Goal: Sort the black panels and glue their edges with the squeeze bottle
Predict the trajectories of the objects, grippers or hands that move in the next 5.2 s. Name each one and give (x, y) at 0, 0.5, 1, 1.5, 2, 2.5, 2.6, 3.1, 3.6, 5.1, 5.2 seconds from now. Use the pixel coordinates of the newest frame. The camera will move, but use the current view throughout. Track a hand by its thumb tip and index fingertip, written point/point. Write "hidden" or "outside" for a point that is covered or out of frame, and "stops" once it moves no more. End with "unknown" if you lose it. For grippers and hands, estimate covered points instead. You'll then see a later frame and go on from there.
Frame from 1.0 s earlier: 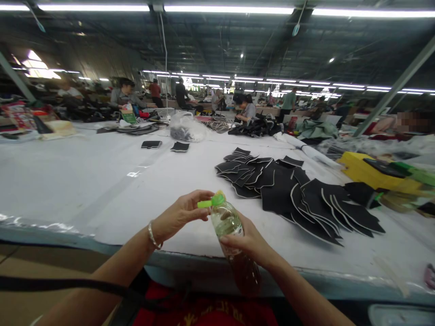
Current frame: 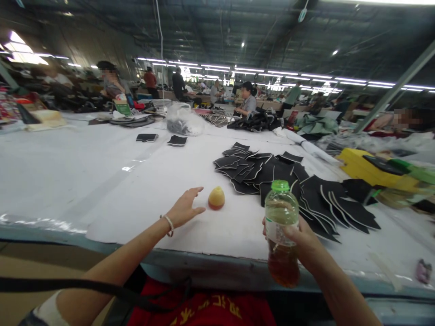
clear plastic drink bottle of amber glue: (282, 234) (347, 275) outside outside outside outside outside outside outside outside outside
small round yellowish squeeze bottle: (216, 198) (277, 219) outside (355, 315) (326, 302) (316, 297) (315, 297) (312, 296) (310, 294) (330, 308) (335, 311)
left hand: (205, 208)/(204, 189) (268, 232)/(259, 211) outside/(343, 298) outside/(334, 296) outside/(326, 293) outside/(326, 294) outside/(326, 294) outside/(326, 295) outside/(325, 294) outside/(326, 301) outside/(327, 302)
right hand: (280, 227)/(271, 208) (340, 270)/(331, 246) outside outside outside outside outside outside/(405, 325) outside/(402, 321) outside/(415, 323) outside/(416, 324)

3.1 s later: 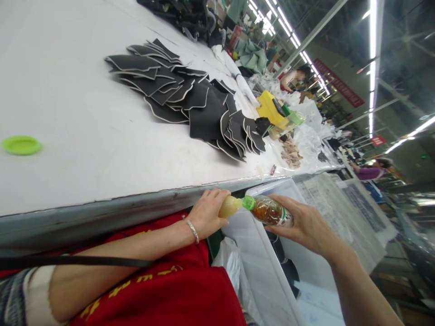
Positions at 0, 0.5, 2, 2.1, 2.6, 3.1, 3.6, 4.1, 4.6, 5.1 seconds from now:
clear plastic drink bottle of amber glue: (268, 211) (267, 210) (272, 207) (272, 207) (275, 209) (278, 211) stops
left hand: (226, 221)/(232, 196) (226, 220)/(232, 196) (226, 224)/(231, 199) (227, 224)/(231, 200) (229, 225)/(234, 201) (232, 227)/(237, 202) stops
right hand: (267, 223)/(268, 197) (267, 222)/(267, 196) (274, 222)/(273, 195) (274, 222)/(274, 195) (278, 225)/(278, 197) stops

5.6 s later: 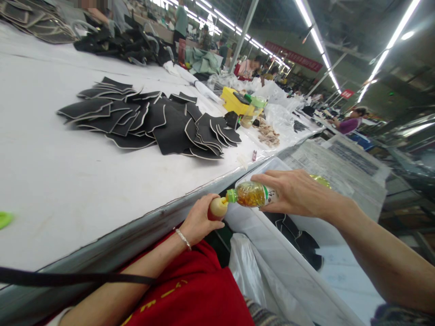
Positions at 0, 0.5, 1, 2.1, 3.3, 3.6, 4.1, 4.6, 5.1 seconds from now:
right hand: (259, 204)/(252, 182) (259, 205)/(252, 181) (258, 208)/(251, 183) (261, 205)/(253, 184) (257, 209)/(250, 186) (255, 211)/(249, 187) (250, 218)/(245, 194) (250, 219)/(245, 196) (251, 219)/(245, 197)

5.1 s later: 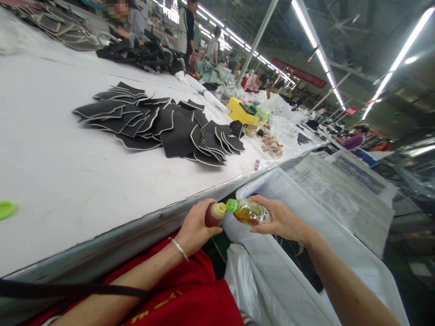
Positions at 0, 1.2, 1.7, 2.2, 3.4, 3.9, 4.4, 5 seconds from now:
clear plastic drink bottle of amber glue: (250, 212) hidden (221, 119) (252, 42) (203, 140) (200, 146) stops
round lime-green bottle cap: (6, 210) (6, 210) (6, 210) (6, 210) hidden hidden (194, 180) (211, 113)
small round yellowish squeeze bottle: (215, 214) (183, 175) (125, 162) stops
left hand: (218, 229)/(217, 204) (194, 191)/(184, 165) (141, 173)/(123, 153) (73, 166)/(75, 159) unknown

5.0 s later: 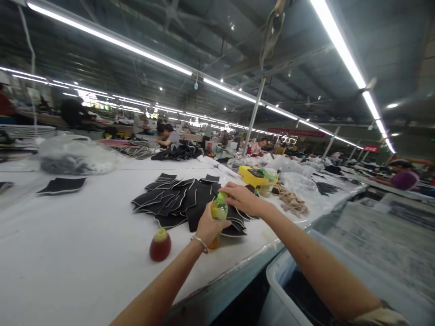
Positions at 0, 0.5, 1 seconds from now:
right hand: (222, 199)/(216, 194) (223, 204)/(221, 205) (216, 199)/(213, 192)

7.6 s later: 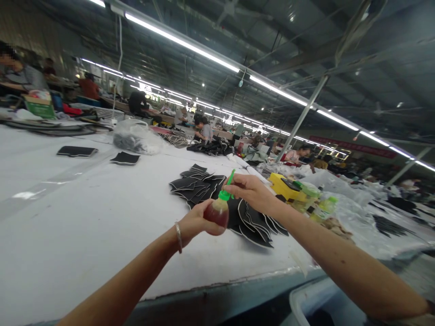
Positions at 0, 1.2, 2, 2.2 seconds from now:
small round yellowish squeeze bottle: (216, 216) (271, 273) (276, 277) (272, 273)
green pointed nozzle cap: (226, 189) (292, 243) (293, 250) (287, 245)
left hand: (225, 230)/(223, 211) (289, 290)/(284, 261) (293, 296)/(285, 272) (289, 289)/(281, 266)
right hand: (224, 186)/(225, 191) (291, 257)/(283, 246) (293, 264)/(285, 254) (281, 252)/(287, 252)

